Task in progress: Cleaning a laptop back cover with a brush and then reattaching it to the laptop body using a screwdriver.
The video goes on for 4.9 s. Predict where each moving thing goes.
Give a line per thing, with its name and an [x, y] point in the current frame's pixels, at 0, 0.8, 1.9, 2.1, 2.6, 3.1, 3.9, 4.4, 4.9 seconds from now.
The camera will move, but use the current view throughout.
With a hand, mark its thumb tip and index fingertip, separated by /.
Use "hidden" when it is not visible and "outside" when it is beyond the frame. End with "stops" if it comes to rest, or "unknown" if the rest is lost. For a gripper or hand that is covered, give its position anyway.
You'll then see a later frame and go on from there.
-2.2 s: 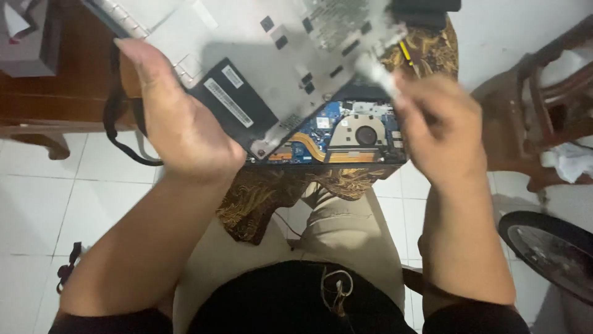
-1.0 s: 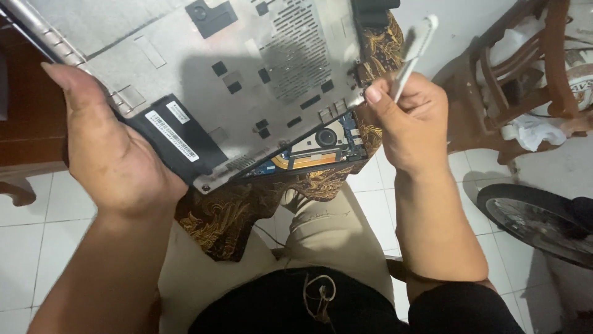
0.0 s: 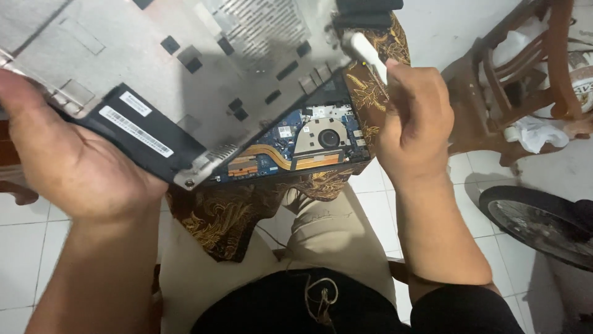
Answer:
black laptop back cover: [167, 46] [182, 52] [226, 83] [233, 97] [256, 106] [285, 119] [278, 140] [301, 166] [295, 169]
white toothbrush: [382, 74] [355, 86] [399, 111] [444, 72] [489, 52] [469, 62] [439, 76] [435, 76] [410, 91]
left hand: [1, 91]/outside [5, 77]/[29, 85] [75, 60]/[128, 36] [91, 77]/[140, 48] [126, 96]/[175, 95] [143, 105]/[185, 104] [180, 124]/[220, 136] [238, 150]/[268, 130] [239, 144]/[264, 134]
right hand: [401, 108]/[390, 71] [383, 108]/[366, 88] [442, 120]/[410, 124] [465, 82]/[451, 70] [506, 79]/[500, 52] [490, 72]/[478, 65] [440, 86]/[447, 75] [439, 81]/[445, 78] [423, 105]/[421, 98]

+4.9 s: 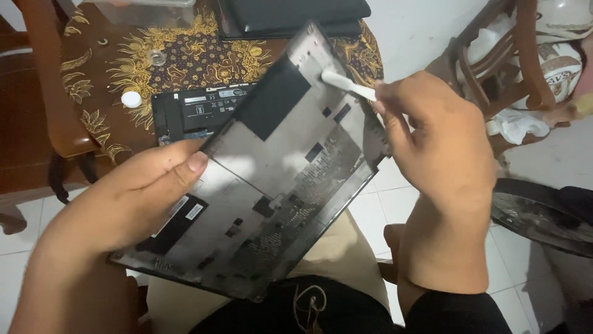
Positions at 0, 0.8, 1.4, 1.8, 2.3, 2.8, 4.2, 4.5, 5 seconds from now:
black laptop back cover: [264, 176] [273, 188] [275, 180] [298, 171] [296, 152] [251, 107] [206, 99] [204, 104] [286, 161]
white toothbrush: [369, 93] [369, 78] [379, 76] [293, 134] [258, 178] [326, 137] [249, 196] [245, 202] [399, 65]
left hand: [202, 156]/[233, 145] [223, 162]/[226, 197] [223, 156]/[246, 180] [226, 140]/[263, 152] [210, 125]/[241, 122] [136, 101]/[193, 80] [80, 92]/[139, 105] [77, 99]/[97, 41] [219, 159]/[246, 166]
right hand: [382, 105]/[380, 99] [386, 90]/[375, 74] [391, 89]/[389, 76] [319, 157]/[305, 140] [268, 187]/[266, 183] [364, 161]/[335, 136] [271, 193]/[247, 191] [252, 208]/[248, 195] [413, 78]/[407, 74]

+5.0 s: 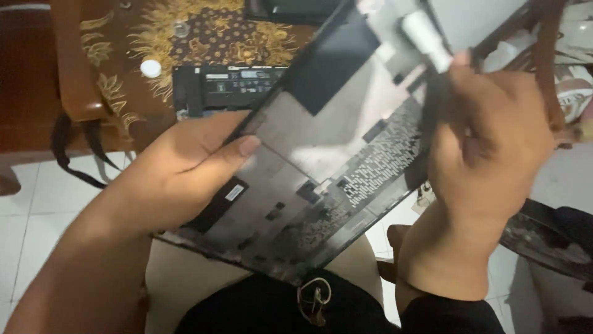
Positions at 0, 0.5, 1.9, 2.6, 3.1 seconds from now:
black laptop back cover: [320, 148] [310, 115] [299, 48] [264, 62] [252, 80]
white toothbrush: [443, 63] [419, 89] [507, 99] [398, 79] [398, 91]
left hand: [255, 139]/[277, 149] [221, 104]/[248, 94] [101, 46]/[216, 53] [166, 155]/[199, 119] [182, 166]/[215, 121]
right hand: [455, 79]/[451, 73] [446, 111]/[421, 104] [488, 91]/[459, 84] [359, 96]/[357, 98] [360, 113]/[349, 99]

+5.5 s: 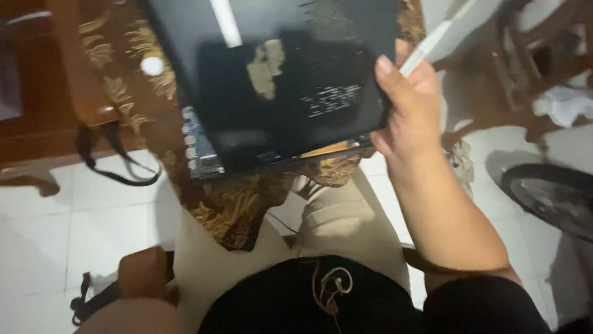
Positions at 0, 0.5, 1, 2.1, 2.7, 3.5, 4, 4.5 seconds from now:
black laptop back cover: [273, 46] [286, 42] [249, 29] [246, 41] [262, 45] [205, 29] [165, 25] [69, 3]
white toothbrush: [422, 51] [433, 47] [449, 54] [470, 52] [466, 52] [377, 87] [359, 92] [362, 44]
right hand: [379, 63]/[385, 42] [383, 59]/[379, 36] [384, 74]/[379, 48] [405, 89]/[389, 69] [398, 98]/[391, 62] [408, 113]/[391, 94] [393, 121]/[373, 88] [393, 87]/[380, 42]

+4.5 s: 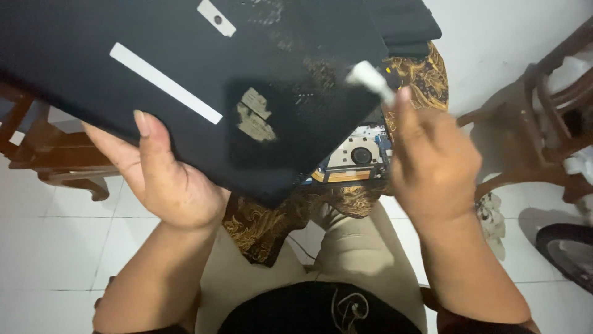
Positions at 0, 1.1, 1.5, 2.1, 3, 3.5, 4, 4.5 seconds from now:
black laptop back cover: [204, 56] [205, 55] [219, 64] [253, 71] [271, 121] [260, 149] [277, 163] [311, 125]
white toothbrush: [389, 96] [338, 134] [348, 130] [360, 145] [337, 177] [367, 149] [380, 144] [489, 64]
left hand: [139, 119]/[85, 79] [139, 116]/[84, 93] [160, 111]/[102, 79] [185, 100]/[134, 66] [204, 109]/[209, 61] [207, 132]/[225, 81] [246, 155]/[268, 118] [254, 120]/[236, 72]
right hand: [413, 130]/[403, 95] [366, 168]/[345, 132] [374, 161]/[358, 120] [389, 163]/[370, 167] [373, 184]/[339, 172] [409, 175]/[374, 146] [421, 166]/[384, 136] [498, 95]/[497, 57]

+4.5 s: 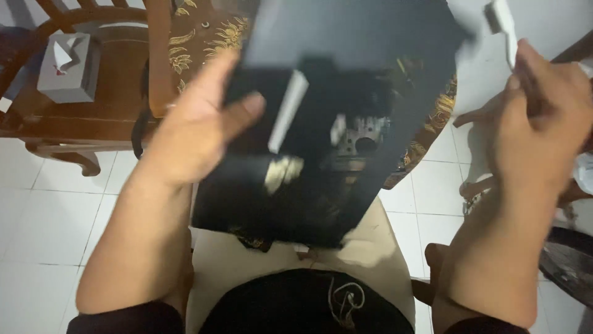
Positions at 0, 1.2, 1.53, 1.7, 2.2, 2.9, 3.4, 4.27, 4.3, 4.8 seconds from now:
black laptop back cover: [320, 107] [314, 127] [363, 82] [375, 64] [309, 63] [359, 61] [334, 139] [344, 71] [346, 72] [326, 104]
white toothbrush: [511, 51] hidden hidden hidden hidden hidden [407, 99] hidden hidden hidden
left hand: [261, 98]/[242, 45] [249, 97]/[264, 85] [193, 50]/[266, 59] [241, 108]/[284, 79] [206, 73]/[196, 55] [270, 110]/[262, 73] [236, 138]/[238, 121] [251, 103]/[228, 54] [253, 110]/[236, 67] [242, 139]/[230, 105]
right hand: [517, 85]/[520, 44] [438, 114]/[405, 170] [432, 120]/[414, 85] [429, 115]/[423, 78] [471, 102]/[444, 65] [437, 122]/[453, 75] [513, 166]/[447, 133] [434, 99]/[456, 81] [428, 98]/[444, 86] [399, 126]/[403, 95]

